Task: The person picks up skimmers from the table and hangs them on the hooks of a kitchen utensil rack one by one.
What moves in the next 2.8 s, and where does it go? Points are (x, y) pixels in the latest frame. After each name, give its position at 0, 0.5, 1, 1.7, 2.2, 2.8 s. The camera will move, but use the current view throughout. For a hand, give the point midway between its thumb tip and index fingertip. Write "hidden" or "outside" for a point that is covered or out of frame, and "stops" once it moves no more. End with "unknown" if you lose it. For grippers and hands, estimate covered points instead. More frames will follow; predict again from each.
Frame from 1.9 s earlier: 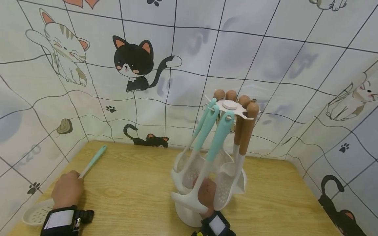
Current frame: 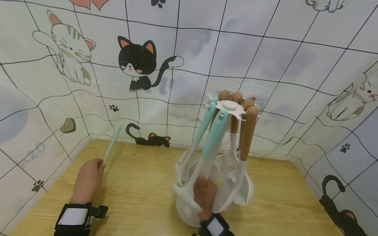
white skimmer with teal handle: (103, 164) (112, 161) (117, 155) (133, 151) (154, 158) hidden
left hand: (106, 164) (114, 163) (120, 158) (134, 160) (154, 173) unknown

